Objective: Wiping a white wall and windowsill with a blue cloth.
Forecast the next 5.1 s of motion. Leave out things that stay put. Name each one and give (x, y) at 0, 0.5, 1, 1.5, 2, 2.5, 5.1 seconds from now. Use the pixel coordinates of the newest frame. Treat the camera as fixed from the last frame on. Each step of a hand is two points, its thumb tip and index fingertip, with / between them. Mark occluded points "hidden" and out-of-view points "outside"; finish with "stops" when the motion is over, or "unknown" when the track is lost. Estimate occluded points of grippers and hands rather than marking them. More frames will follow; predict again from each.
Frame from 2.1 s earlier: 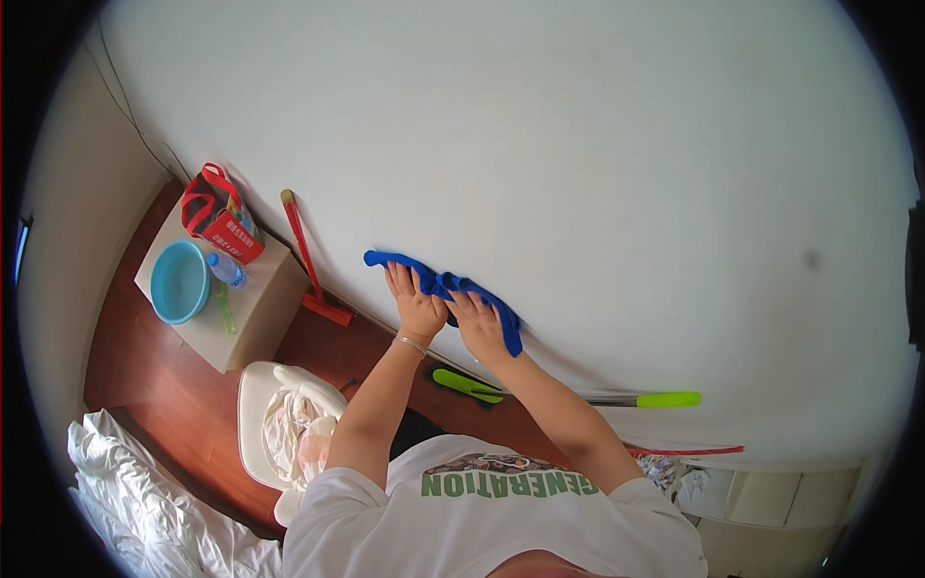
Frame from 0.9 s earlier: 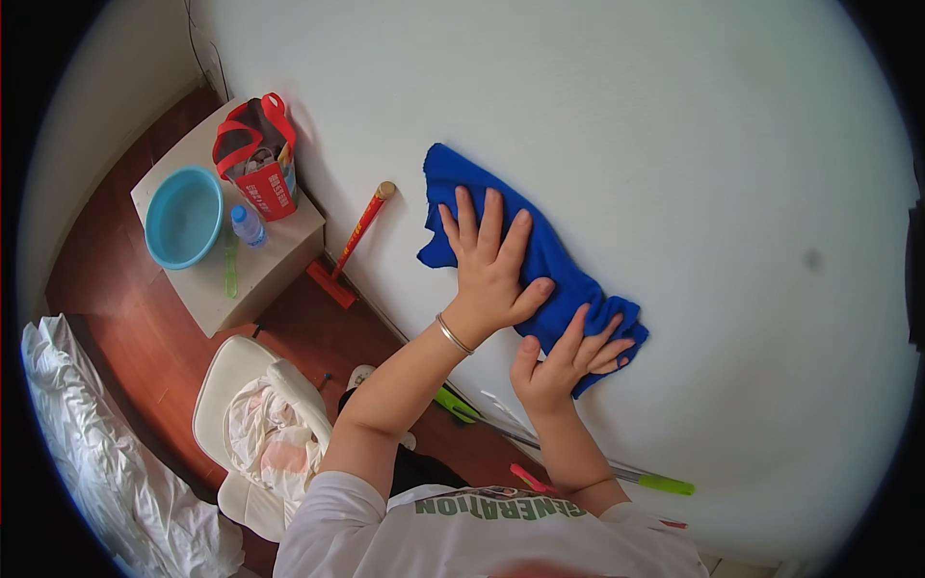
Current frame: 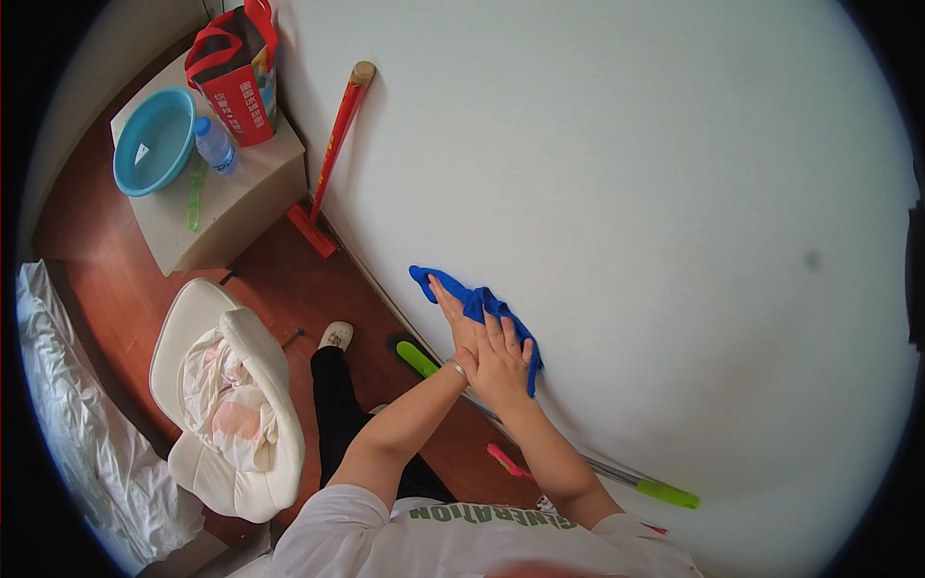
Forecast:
blue cloth: (481, 308) (772, 435) (821, 62) hidden hidden hidden outside
left hand: (497, 298)/(447, 268) (762, 472)/(802, 443) unknown
right hand: (461, 349)/(482, 317) (767, 487)/(799, 473) unknown

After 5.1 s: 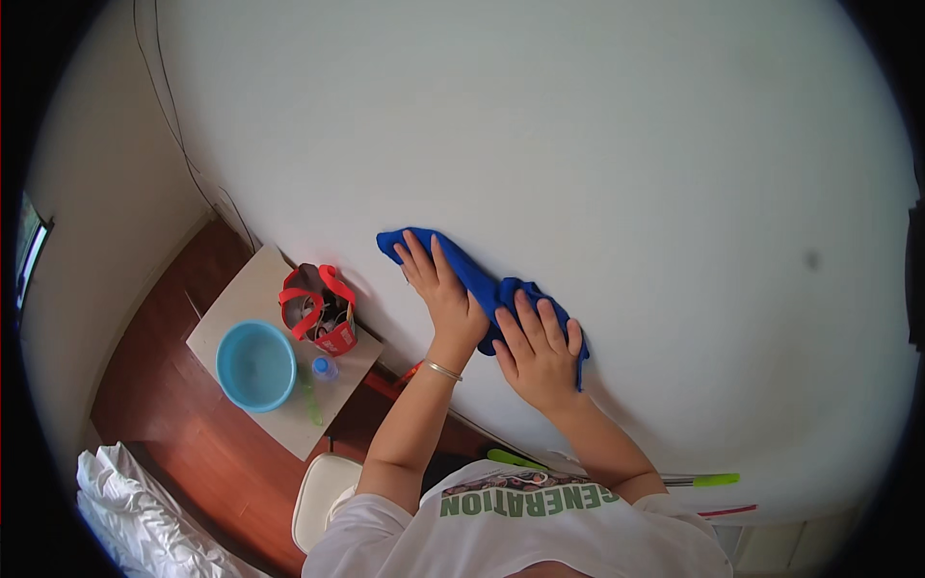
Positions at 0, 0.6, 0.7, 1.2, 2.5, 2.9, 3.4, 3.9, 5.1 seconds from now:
blue cloth: (488, 293) (432, 303) (443, 281) (717, 295) (866, 405) (797, 443) (801, 447) (721, 473) (676, 424)
left hand: (484, 266)/(437, 225) (416, 285)/(375, 276) (426, 257)/(378, 242) (711, 329)/(732, 272) unknown
right hand: (505, 334)/(503, 304) (435, 335)/(423, 306) (445, 327)/(441, 289) (743, 335)/(789, 315) (871, 414)/(888, 407) (796, 447)/(810, 443) (801, 446)/(821, 446) (724, 474)/(737, 474) (668, 437)/(685, 421)

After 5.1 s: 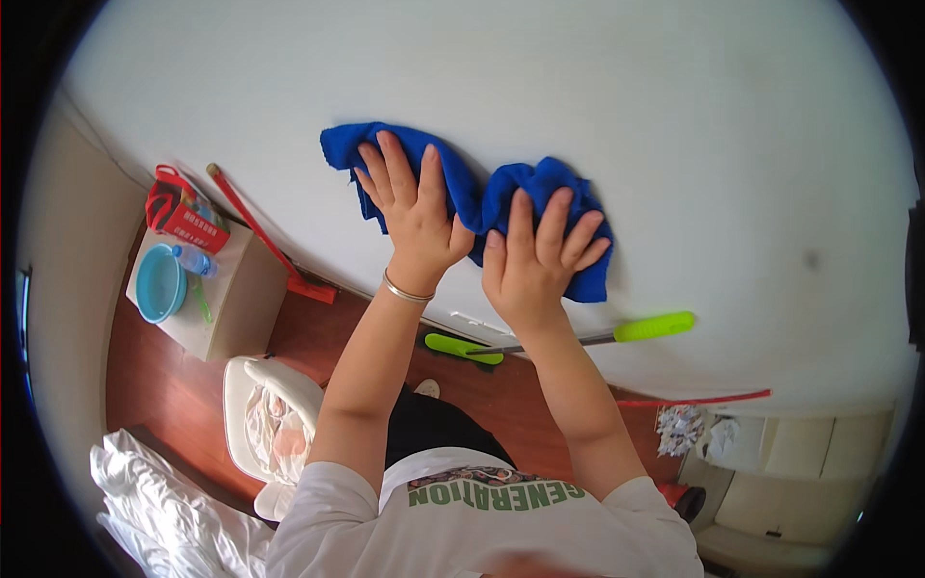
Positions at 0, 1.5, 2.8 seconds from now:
blue cloth: (474, 199) (357, 274) (447, 286)
left hand: (469, 206)/(421, 145) (360, 267)/(334, 265) (451, 282)/(420, 264)
right hand: (489, 236)/(504, 198) (355, 290)/(348, 270) (452, 305)/(476, 282)

